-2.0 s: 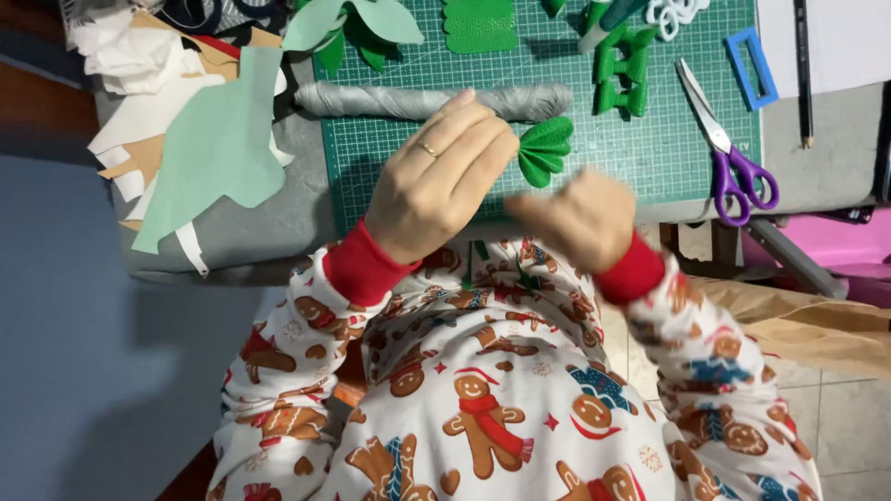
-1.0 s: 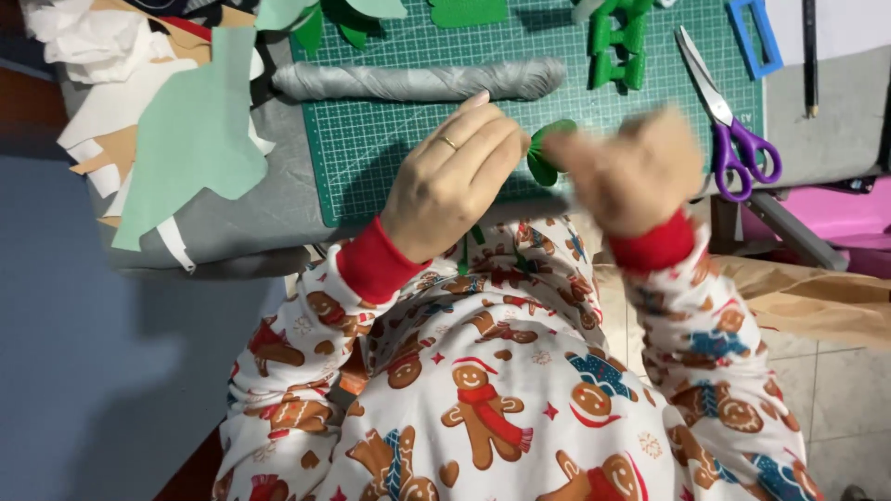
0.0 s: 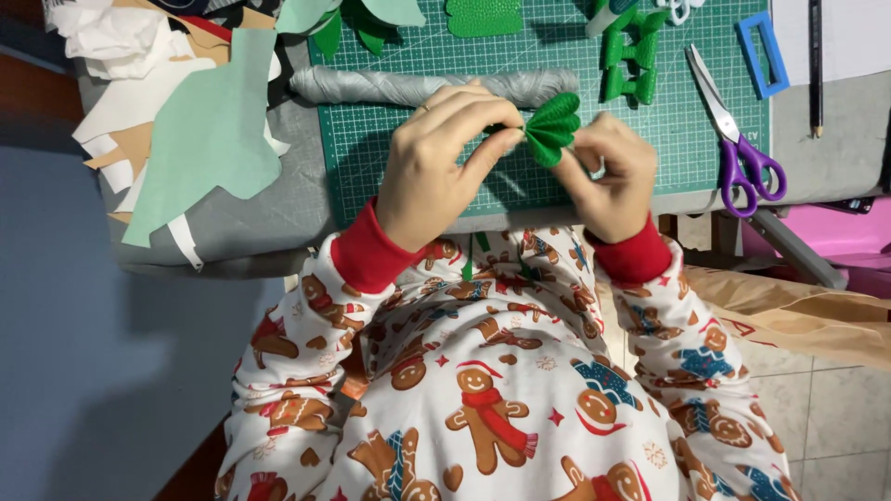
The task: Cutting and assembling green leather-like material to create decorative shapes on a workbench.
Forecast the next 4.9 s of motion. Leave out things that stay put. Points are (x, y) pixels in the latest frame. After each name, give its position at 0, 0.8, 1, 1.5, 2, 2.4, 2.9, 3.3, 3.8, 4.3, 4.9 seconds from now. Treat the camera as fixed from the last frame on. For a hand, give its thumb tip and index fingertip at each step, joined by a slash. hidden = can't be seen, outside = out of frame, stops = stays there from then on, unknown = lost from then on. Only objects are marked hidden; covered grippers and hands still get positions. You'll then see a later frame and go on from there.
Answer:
green pleated leather bow: (546, 129) (522, 102) (539, 108) (515, 187) (509, 186) (510, 185) (508, 185) (511, 187) (505, 180) (503, 170) (509, 175)
left hand: (519, 136)/(515, 122) (503, 131)/(506, 104) (517, 127)/(508, 110) (512, 185)/(509, 185) (497, 160)/(499, 171) (499, 167)/(492, 178) (496, 180)/(507, 177) (497, 179)/(501, 180) stops
right hand: (546, 153)/(554, 144) (526, 126)/(537, 117) (538, 132)/(543, 117) (515, 173)/(519, 166) (523, 187)/(524, 180) (520, 195)/(518, 189) (525, 181)/(526, 172) (514, 176)/(534, 154) (510, 183)/(522, 170) (517, 176)/(514, 173) (523, 168)/(527, 158)

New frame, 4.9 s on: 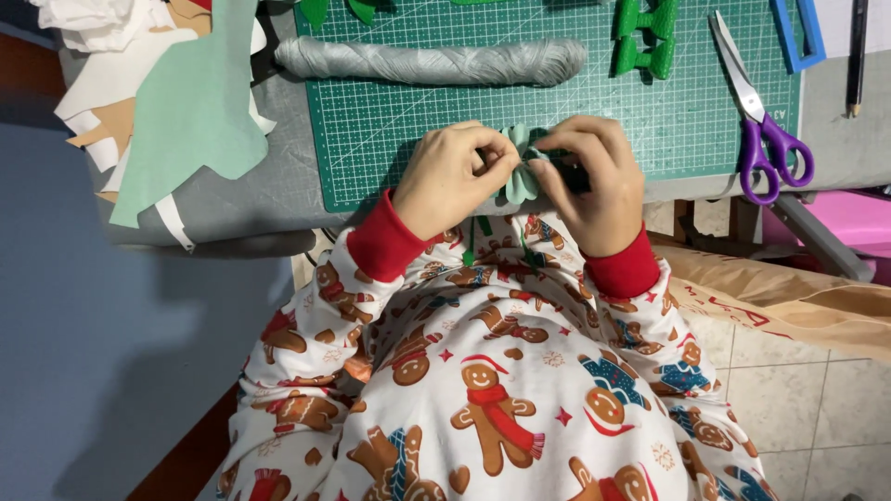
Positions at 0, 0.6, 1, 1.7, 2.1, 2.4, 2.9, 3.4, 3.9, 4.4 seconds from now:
green pleated leather bow: (521, 163) (519, 164) (518, 159) (512, 165) (517, 164) (514, 161) (514, 154) (520, 144) (523, 153) (531, 157)
right hand: (535, 156)/(540, 145) (533, 161)/(540, 164) (538, 174)/(541, 174) (532, 176)/(530, 172) (536, 164)/(537, 156) (523, 166)/(540, 152) (521, 161)/(538, 154) (529, 151)/(526, 152) (530, 154)/(532, 152) (524, 166)/(540, 159)

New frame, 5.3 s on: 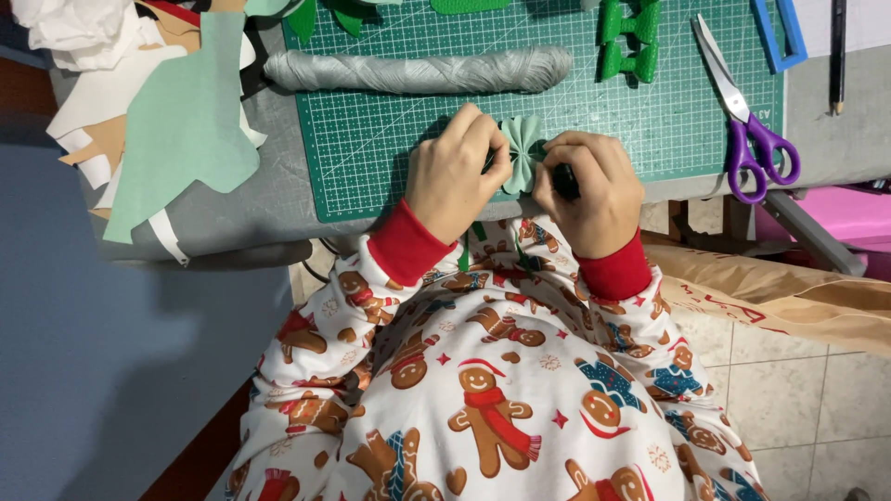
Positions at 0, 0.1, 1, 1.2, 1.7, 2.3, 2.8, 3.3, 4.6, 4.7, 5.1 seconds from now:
green pleated leather bow: (521, 153) (522, 154) (520, 178) (521, 178) (528, 169) (535, 165) stops
purple-handled scissors: (742, 116) (742, 116) (742, 116) (742, 116) (742, 116) (747, 113) (683, 259) (575, 269) (578, 263) stops
left hand: (494, 141)/(490, 155) (494, 140)/(491, 154) (523, 153)/(522, 156) (516, 153)/(520, 159) (512, 155)/(515, 154) (516, 159)/(516, 157) (515, 157)/(516, 154) (515, 151)/(518, 151) (513, 152)/(517, 153) stops
right hand: (542, 158)/(548, 163) (545, 159)/(548, 163) (548, 163)/(550, 160) (546, 163)/(550, 160) (713, 124)/(733, 107) (788, 169)/(796, 124) (643, 267)/(655, 235) (626, 286)/(579, 318) (626, 283)/(580, 314) (629, 281)/(579, 312) (617, 279)/(573, 313)

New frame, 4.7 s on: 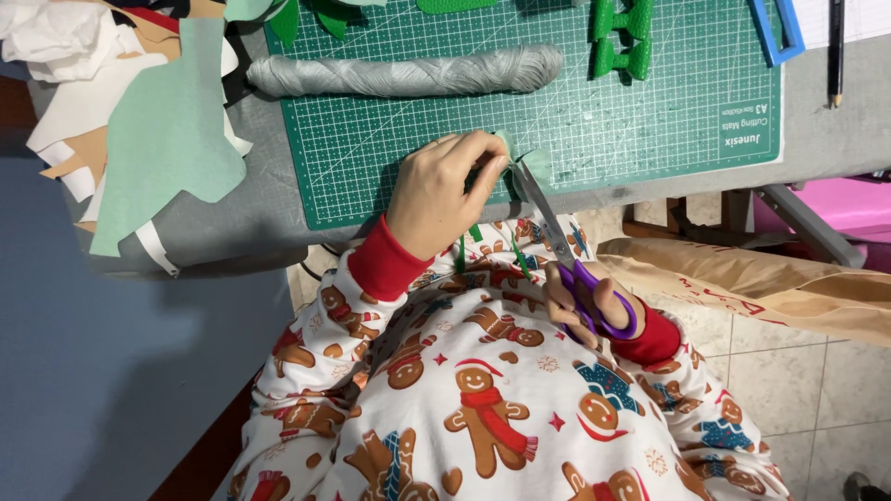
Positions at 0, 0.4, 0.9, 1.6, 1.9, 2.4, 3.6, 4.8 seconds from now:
green pleated leather bow: (523, 164) (524, 164) (524, 163) (523, 168) (524, 179) (511, 166) (521, 182) (540, 190)
purple-handled scissors: (568, 262) (562, 262) (559, 260) (740, 115) (723, 114) stops
small finished green bow: (621, 60) (621, 60) (621, 60) (639, 40) (611, 39) stops
left hand: (501, 154)/(503, 156) (498, 157)/(500, 158) (498, 156)/(500, 158) (500, 158)/(505, 149) (504, 165)/(512, 157) (475, 118)/(479, 112) (507, 176)/(506, 188) (528, 170)/(518, 175)
right hand: (621, 282)/(572, 313) (608, 280)/(566, 314) (599, 282)/(567, 311) (768, 150)/(777, 97) (559, 188)/(596, 151) (597, 175)/(600, 171) (548, 185)/(556, 149) (526, 212)/(548, 183)

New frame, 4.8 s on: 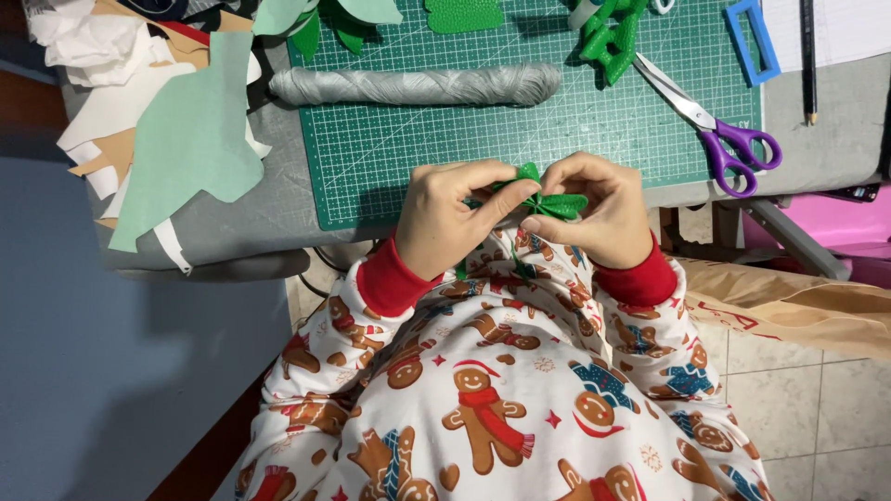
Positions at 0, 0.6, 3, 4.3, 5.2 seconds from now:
long grey thread spool: (415, 86) (415, 86) (415, 86) (422, 125) (417, 113)
left hand: (529, 178)/(519, 184) (512, 157)/(520, 170) (302, 188)/(304, 178) (484, 146)/(468, 131) (504, 149)/(500, 137)
right hand: (527, 221)/(547, 194) (552, 184)/(560, 169) unknown

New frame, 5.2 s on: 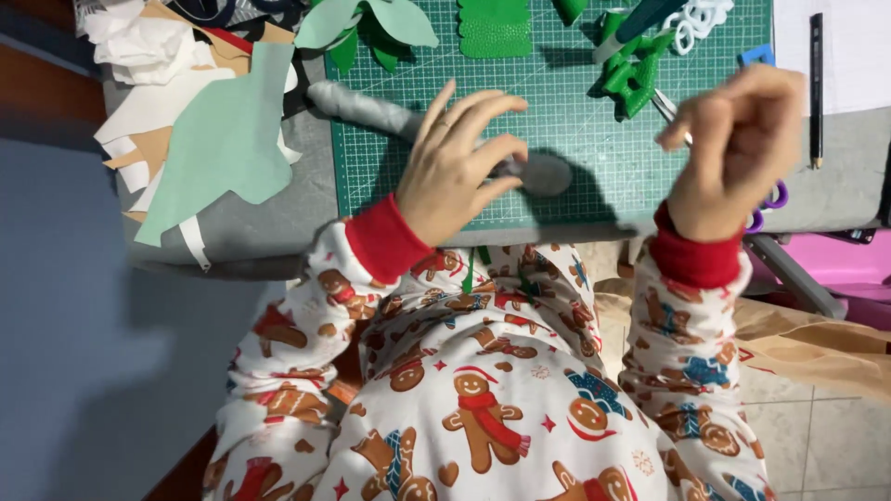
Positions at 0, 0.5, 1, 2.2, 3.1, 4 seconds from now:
flat green scalloped leather piece: (494, 25) (494, 25) (494, 25) (494, 25) hidden (482, 203)
left hand: (517, 170)/(514, 159) (519, 174)/(522, 150) (533, 180)/(534, 130) (395, 157)/(390, 153) (339, 203)/(337, 184) (473, 224)/(473, 226)
right hand: (710, 98)/(720, 97) (612, 277)/(617, 273) (885, 93)/(825, 105) (601, 168)/(594, 152) unknown

